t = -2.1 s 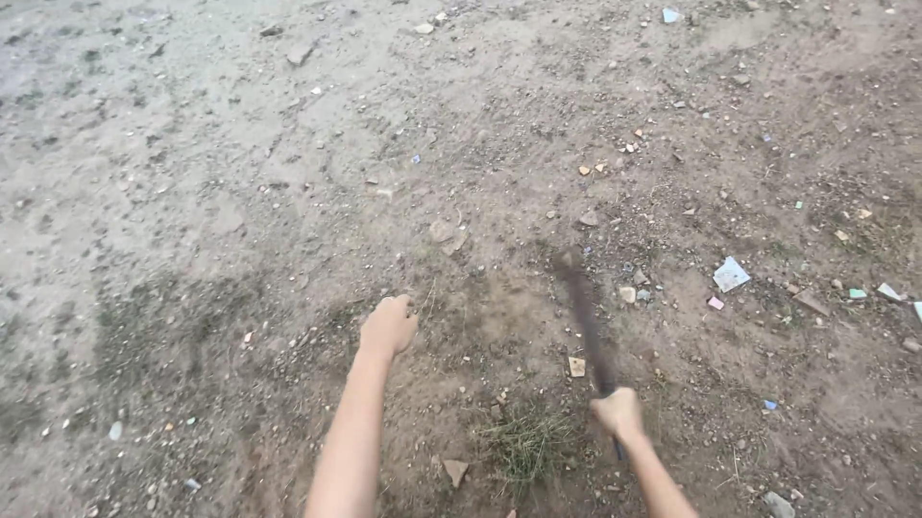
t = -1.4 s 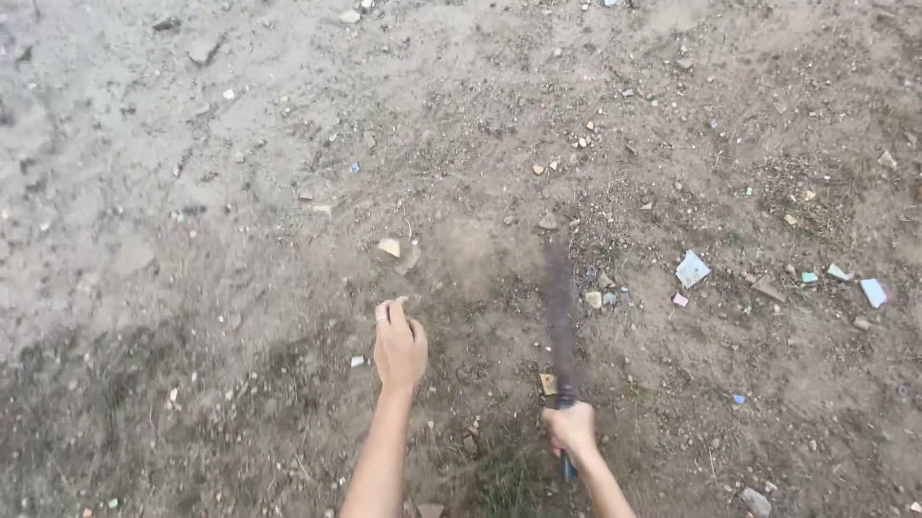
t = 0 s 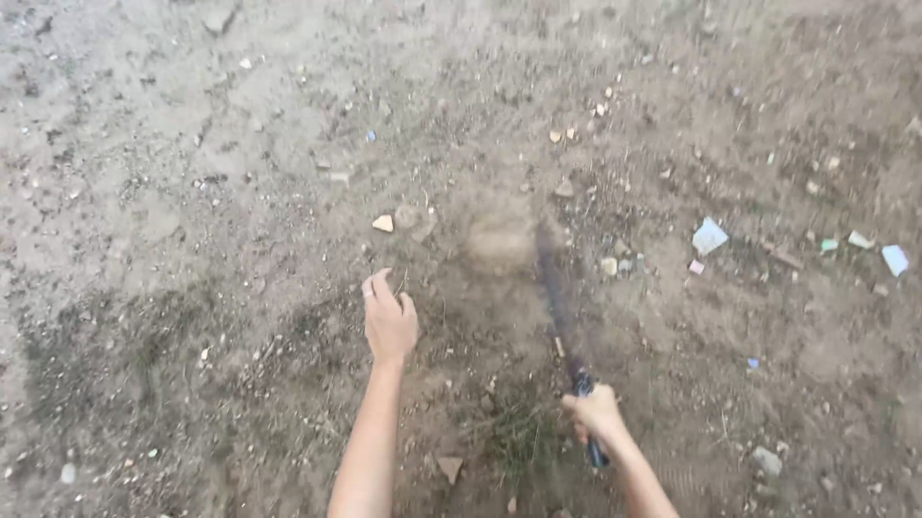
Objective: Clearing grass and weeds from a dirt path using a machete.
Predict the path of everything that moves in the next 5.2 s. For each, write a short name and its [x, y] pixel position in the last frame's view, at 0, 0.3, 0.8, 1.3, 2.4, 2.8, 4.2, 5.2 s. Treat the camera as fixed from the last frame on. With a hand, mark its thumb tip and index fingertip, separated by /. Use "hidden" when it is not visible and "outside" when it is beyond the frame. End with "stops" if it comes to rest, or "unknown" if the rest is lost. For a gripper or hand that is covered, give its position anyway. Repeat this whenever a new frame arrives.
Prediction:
long dark machete: [566, 342] [578, 353] [613, 377] [460, 386] [487, 422] [463, 467] [443, 393] [495, 382]
left hand: [400, 295]/[386, 272] [440, 304]/[423, 276] [537, 383]/[542, 383] [364, 357]/[364, 339] [367, 307]/[369, 296] [363, 288]/[365, 284] [317, 296]/[306, 273] [381, 299]/[381, 306]
right hand: [564, 401]/[573, 408] [594, 415]/[601, 422] [619, 449]/[628, 457] [480, 442]/[486, 445] [461, 499]/[466, 513] outside [437, 446]/[440, 455] [490, 447]/[493, 453]

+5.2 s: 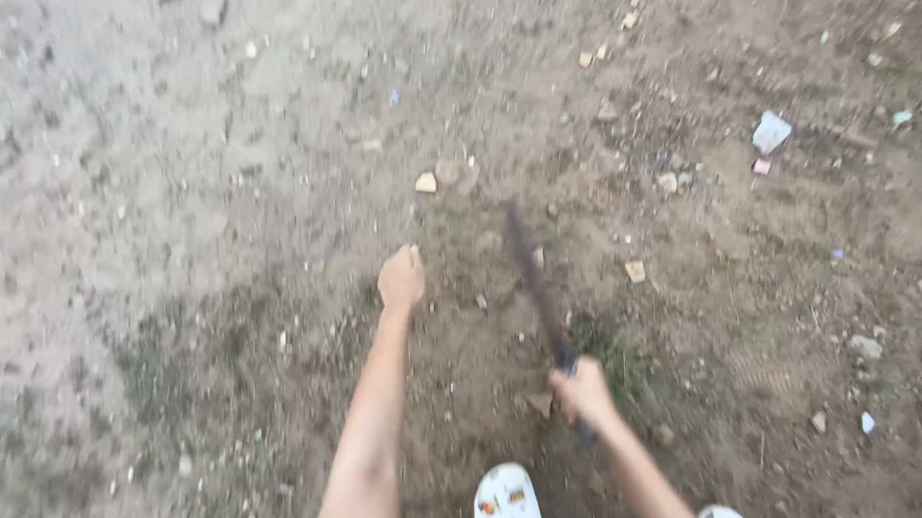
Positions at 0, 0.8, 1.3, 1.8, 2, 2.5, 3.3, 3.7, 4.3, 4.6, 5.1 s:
long dark machete: [549, 319] [481, 413] [444, 343] [441, 380] [458, 342] [452, 371] [444, 416] [452, 394] [465, 386] [464, 394] [484, 392]
left hand: [426, 259]/[426, 266] [424, 421]/[422, 382] [362, 371]/[364, 378] [336, 418]/[333, 409] [329, 425]/[323, 416] [313, 433]/[305, 425] [307, 437]/[293, 428] [307, 434]/[290, 427] [304, 427]/[285, 424] [305, 431]/[284, 427] [385, 378]/[332, 348]
right hand: [555, 380]/[559, 385] [507, 463]/[517, 469] [450, 399]/[465, 418] [466, 419]/[473, 422] [464, 416]/[473, 419] [477, 408]/[495, 414] [475, 446]/[481, 440] [481, 454]/[490, 451] [484, 465]/[491, 465] [482, 472]/[489, 474] [502, 464]/[509, 463]

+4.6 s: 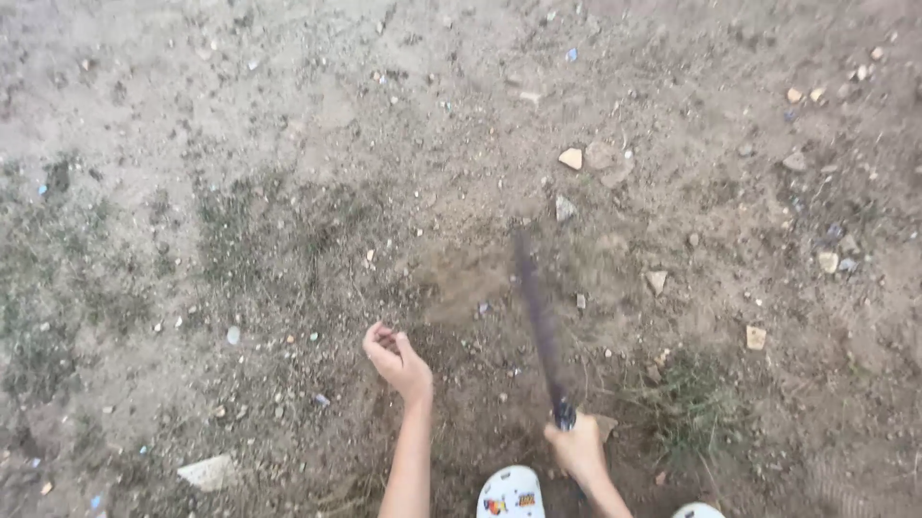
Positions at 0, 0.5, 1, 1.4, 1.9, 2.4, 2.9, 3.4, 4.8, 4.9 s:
long dark machete: [547, 357] [581, 366] [633, 362] [621, 320] [473, 334] [438, 353] [415, 300] [424, 233] [405, 268] [391, 291]
left hand: [398, 333]/[379, 321] [491, 314]/[447, 264] [553, 341]/[567, 338] [531, 344]/[539, 316] [341, 360]/[312, 339] [237, 404]/[225, 379] [295, 292]/[287, 285] [298, 281]/[306, 290] stops
right hand: [544, 435]/[551, 440] [579, 440]/[588, 442] [620, 440]/[631, 446] [613, 407]/[619, 415] [489, 390]/[501, 402] [422, 389]/[437, 396] [411, 338]/[427, 349] [406, 311]/[420, 320] [394, 345]/[399, 355] [395, 350]/[398, 359]

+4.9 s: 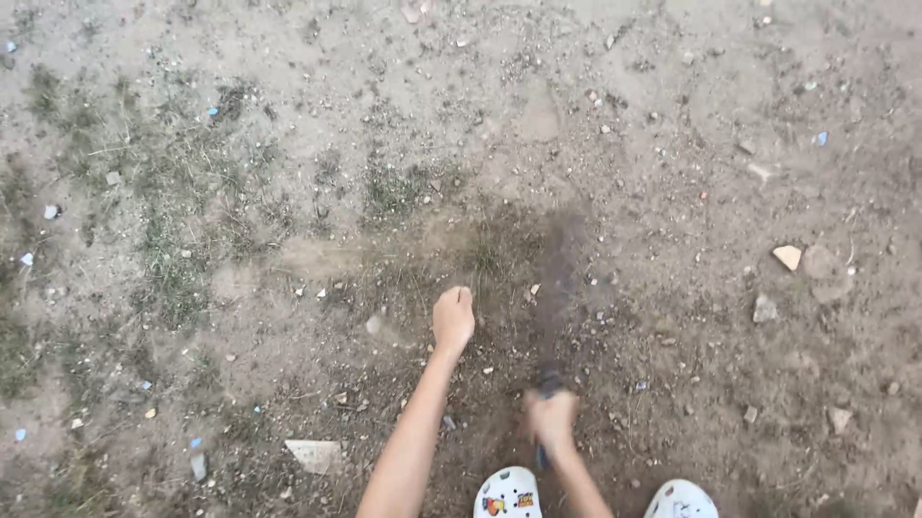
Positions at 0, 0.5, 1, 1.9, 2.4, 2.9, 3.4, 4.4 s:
long dark machete: [550, 334] [544, 336] [517, 350] [611, 375] [619, 336] [514, 347] [499, 349] [524, 329]
left hand: [464, 290]/[466, 297] [464, 281]/[466, 291] [462, 287]/[464, 301] [501, 276]/[499, 250] [448, 281]/[435, 276] [337, 318]/[308, 308] [320, 326]/[282, 320] [306, 333]/[267, 329]
right hand: [539, 395]/[543, 407] [537, 391]/[540, 397] [534, 408]/[541, 416] [592, 433]/[603, 445] [575, 404]/[582, 420] [528, 386]/[529, 397] [507, 405]/[509, 415] [500, 402]/[506, 412]

